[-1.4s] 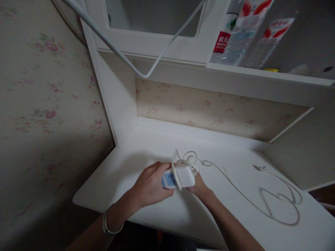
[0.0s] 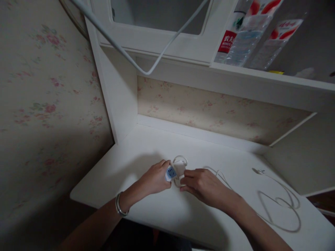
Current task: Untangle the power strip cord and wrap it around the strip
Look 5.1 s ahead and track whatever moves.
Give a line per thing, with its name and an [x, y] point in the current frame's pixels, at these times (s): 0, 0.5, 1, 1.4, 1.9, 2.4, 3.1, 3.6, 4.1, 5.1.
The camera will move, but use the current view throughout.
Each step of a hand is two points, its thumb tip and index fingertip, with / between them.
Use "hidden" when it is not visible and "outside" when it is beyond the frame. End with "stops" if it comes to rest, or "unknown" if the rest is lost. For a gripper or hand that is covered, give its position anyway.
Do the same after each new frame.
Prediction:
white and blue power strip with cord: [173, 172] [190, 208] [180, 170] [174, 159] [174, 161] [188, 191] [183, 174] [176, 156] [186, 174] [188, 175]
left hand: [168, 181]/[173, 169] [181, 214]/[185, 197] [177, 179]/[178, 164] [172, 166]/[169, 155] [169, 169]/[172, 158] [183, 203]/[185, 186] [179, 184]/[183, 167] [176, 162]/[173, 154] [179, 183]/[183, 174] [182, 186]/[185, 167]
right hand: [182, 188]/[183, 187] [192, 188]/[194, 179] [181, 161]/[181, 167] [176, 175]/[177, 183] [186, 180]/[191, 182] [187, 173]/[193, 170] [181, 169]/[181, 179] [185, 179]/[189, 185] [187, 174]/[194, 178] [184, 168]/[183, 183]

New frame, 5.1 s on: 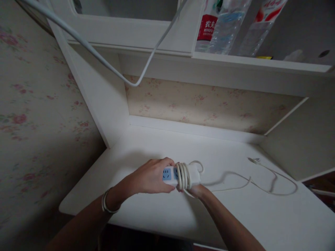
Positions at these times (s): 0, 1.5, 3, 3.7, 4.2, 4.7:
white and blue power strip with cord: [179, 176] [180, 170] [184, 169] [175, 161] [191, 198] [186, 170]
left hand: [172, 189]/[175, 168] [173, 180]/[173, 163] [180, 180]/[176, 168] [168, 171]/[169, 163] [177, 204]/[183, 193] [176, 181]/[178, 166]

